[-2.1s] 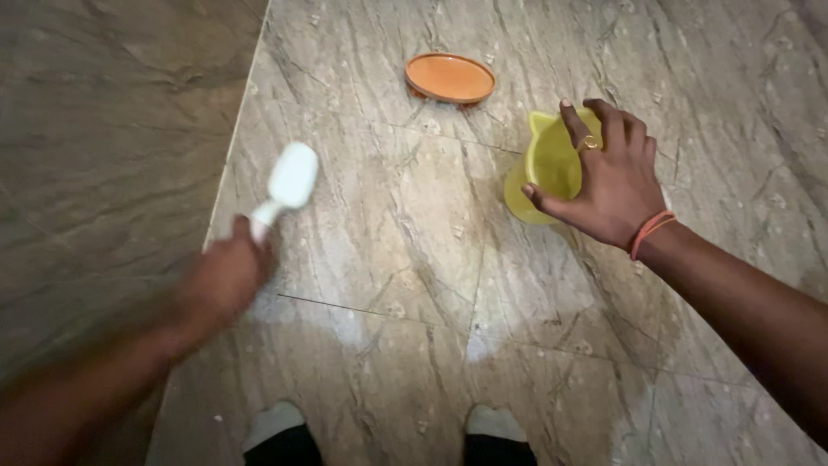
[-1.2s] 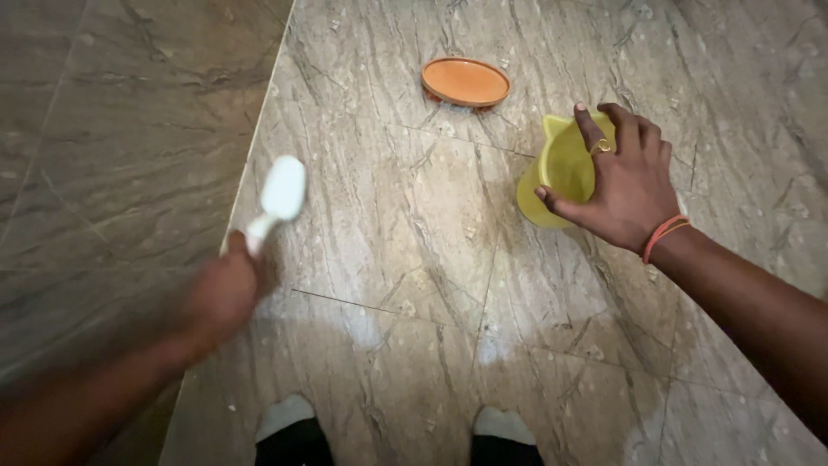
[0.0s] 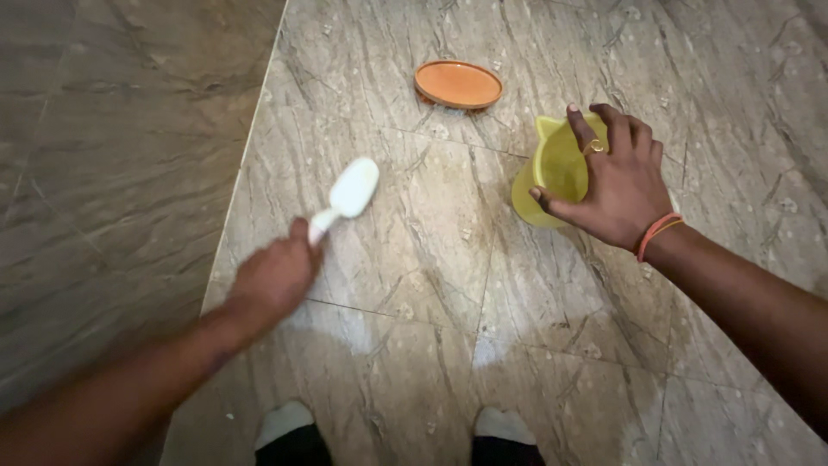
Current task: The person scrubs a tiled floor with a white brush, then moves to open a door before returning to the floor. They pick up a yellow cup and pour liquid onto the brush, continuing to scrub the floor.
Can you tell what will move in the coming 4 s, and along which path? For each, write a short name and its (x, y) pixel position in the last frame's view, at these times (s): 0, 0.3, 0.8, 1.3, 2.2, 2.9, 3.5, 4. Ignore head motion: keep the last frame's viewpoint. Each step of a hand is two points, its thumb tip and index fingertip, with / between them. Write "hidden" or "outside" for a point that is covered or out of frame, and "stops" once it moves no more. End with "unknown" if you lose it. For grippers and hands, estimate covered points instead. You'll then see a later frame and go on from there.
white scrub brush with pale pink handle: (329, 217) (281, 161) (275, 147) (256, 148) (255, 129) (282, 152) (316, 169) (274, 210)
left hand: (316, 244)/(301, 239) (281, 182)/(263, 178) (276, 170)/(260, 167) (264, 168)/(243, 163) (257, 153)/(237, 146) (282, 176)/(262, 172) (314, 192)/(294, 187) (260, 239)/(243, 234)

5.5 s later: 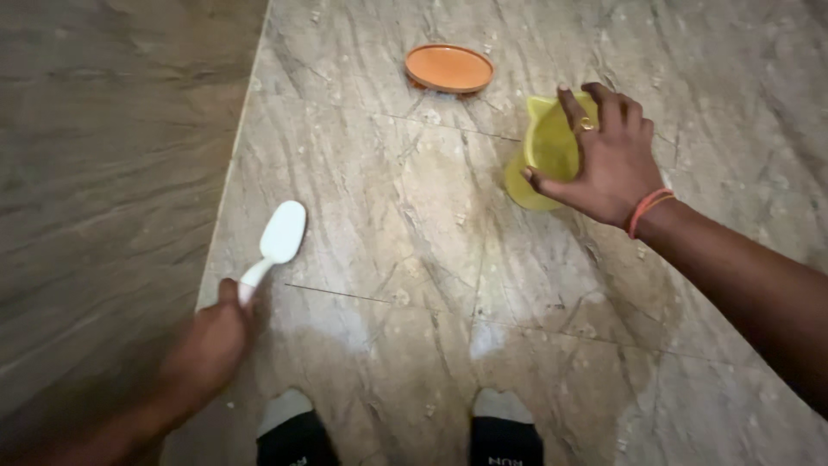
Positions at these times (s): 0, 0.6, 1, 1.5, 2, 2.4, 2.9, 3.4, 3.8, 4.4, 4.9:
white scrub brush with pale pink handle: (263, 265) (251, 246) (227, 224) (224, 226) (237, 265) (222, 274) (252, 244) (420, 263) (322, 179) (336, 170) (436, 231)
left hand: (255, 299)/(237, 302) (242, 281)/(228, 288) (228, 258)/(209, 260) (230, 263)/(210, 265) (232, 306)/(215, 308) (217, 310)/(203, 319) (245, 279)/(228, 278) (406, 287)/(392, 284) (317, 197)/(301, 196) (335, 193)/(316, 189) (428, 254)/(409, 251)
right hand: (531, 182)/(567, 95) (532, 183)/(568, 98) (533, 182)/(571, 98) (531, 182)/(569, 96) (532, 183)/(569, 96) (534, 183)/(570, 98) (533, 184)/(569, 96) (531, 181)/(569, 94) (531, 182)/(568, 92) (559, 162)/(601, 70) (577, 138)/(629, 55)

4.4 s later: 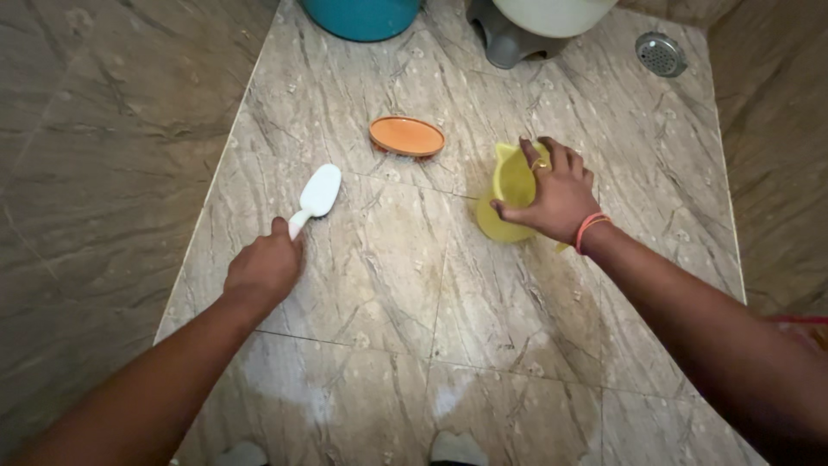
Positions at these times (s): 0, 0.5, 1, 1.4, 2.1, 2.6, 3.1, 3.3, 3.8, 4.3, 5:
white scrub brush with pale pink handle: (301, 217) (392, 273) (414, 224) (428, 221) (430, 218) (432, 223) (434, 223) (439, 216) (419, 213) (429, 154) outside
left hand: (299, 238)/(281, 235) (385, 294)/(368, 292) (408, 242)/(395, 240) (427, 246)/(410, 241) (428, 253)/(408, 234) (433, 258)/(415, 249) (443, 232)/(426, 241) (440, 217)/(432, 231) (361, 153)/(350, 163) (265, 54)/(246, 77) unknown
right hand: (496, 213)/(525, 141) (511, 194)/(546, 130) (510, 193)/(557, 133) (517, 190)/(558, 124) (518, 191)/(558, 124) (518, 191)/(558, 124) (466, 232)/(464, 229) (462, 234)/(449, 256) (431, 244)/(430, 257) (442, 205)/(445, 216) unknown

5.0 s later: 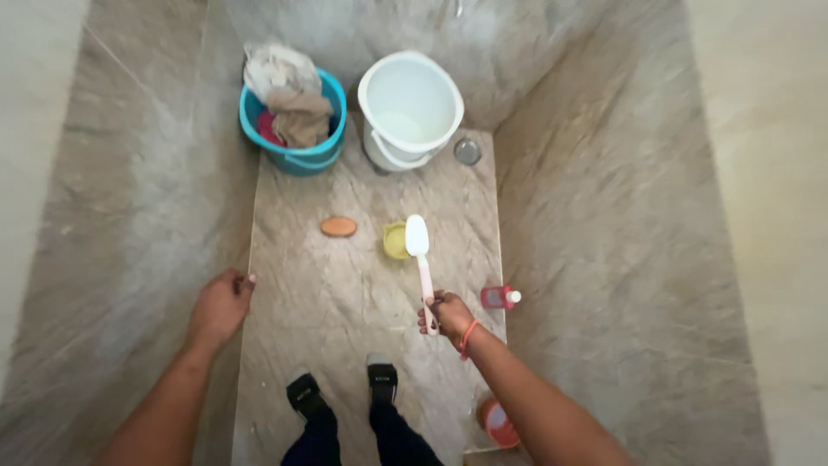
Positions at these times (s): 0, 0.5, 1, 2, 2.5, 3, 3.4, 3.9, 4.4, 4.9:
white scrub brush with pale pink handle: (423, 268) (483, 256) (520, 248) (572, 409) (541, 359) (563, 384) (582, 410) (577, 425) (568, 432) (559, 432)
left hand: (253, 279)/(246, 278) (297, 267)/(287, 264) (360, 247)/(356, 238) (555, 401)/(544, 398) (539, 373)/(522, 361) (557, 392)/(546, 379) (572, 413)/(563, 396) (565, 427)/(559, 410) (558, 434)/(553, 415) (547, 434)/(546, 415)
right hand: (428, 298)/(425, 299) (483, 288)/(477, 286) (512, 280)/(499, 278) (560, 458)/(553, 451) outside outside outside outside outside outside

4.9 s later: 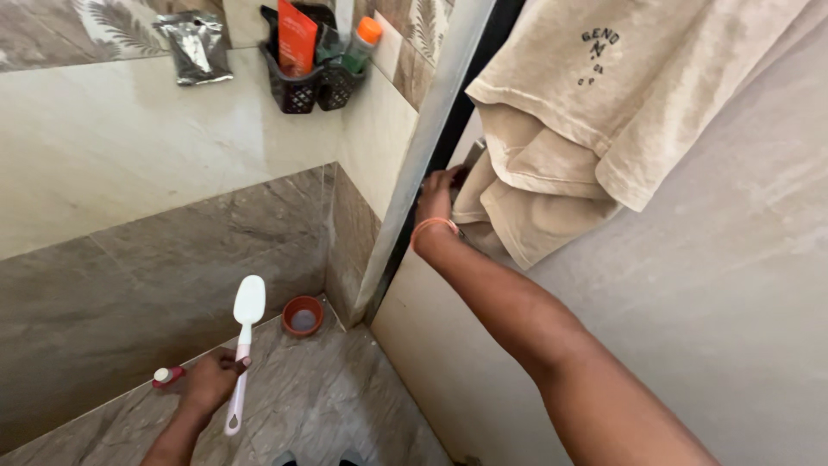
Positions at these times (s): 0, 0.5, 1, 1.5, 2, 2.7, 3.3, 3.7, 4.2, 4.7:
white scrub brush with pale pink handle: (243, 347) (227, 374) (229, 361) (237, 305) (225, 290) (243, 283) (282, 311) (298, 320) (311, 345) (295, 347)
bathroom door with metal bolt and handle: (582, 278) (538, 263) (532, 258) (472, 235) (497, 252) (454, 402) outside outside outside outside
left hand: (248, 360)/(235, 360) (232, 388)/(221, 388) (233, 373)/(222, 371) (233, 315)/(224, 316) (220, 297)/(218, 292) (225, 290)/(238, 283) (266, 314)/(271, 307) (279, 324)/(283, 318) (296, 350)/(299, 341) (278, 353)/(280, 345)
right hand: (456, 218)/(439, 186) (422, 208)/(430, 187) (407, 229)/(411, 192) (342, 249)/(352, 237) (337, 301)/(348, 291) (301, 376)/(316, 367) (276, 445)/(298, 440) outside outside outside

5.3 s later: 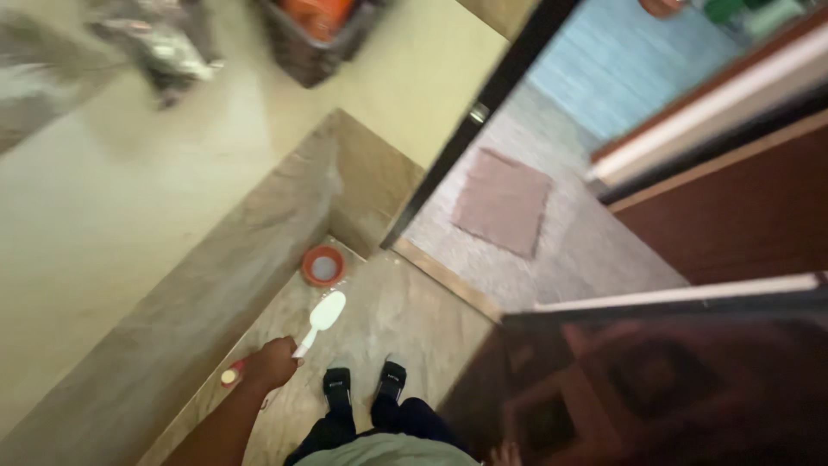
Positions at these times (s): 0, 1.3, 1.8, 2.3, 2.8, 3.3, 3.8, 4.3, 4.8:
white scrub brush with pale pink handle: (305, 343) (344, 429) (353, 455) outside (344, 443) (328, 377) (322, 365) (312, 365) (314, 369)
left hand: (302, 358)/(292, 353) (358, 424)/(352, 434) (369, 446)/(363, 458) (361, 464)/outside (348, 422)/(353, 426) (388, 434)/(394, 439) (372, 441)/(378, 438) (328, 457)/(333, 450) outside
right hand: (486, 449)/(485, 435) (409, 318)/(388, 322) (414, 389)/(388, 395) (396, 463)/outside (381, 412)/(357, 420) (357, 356)/(342, 357) (342, 349)/(334, 350) (325, 357)/(326, 352) (325, 358)/(322, 354)

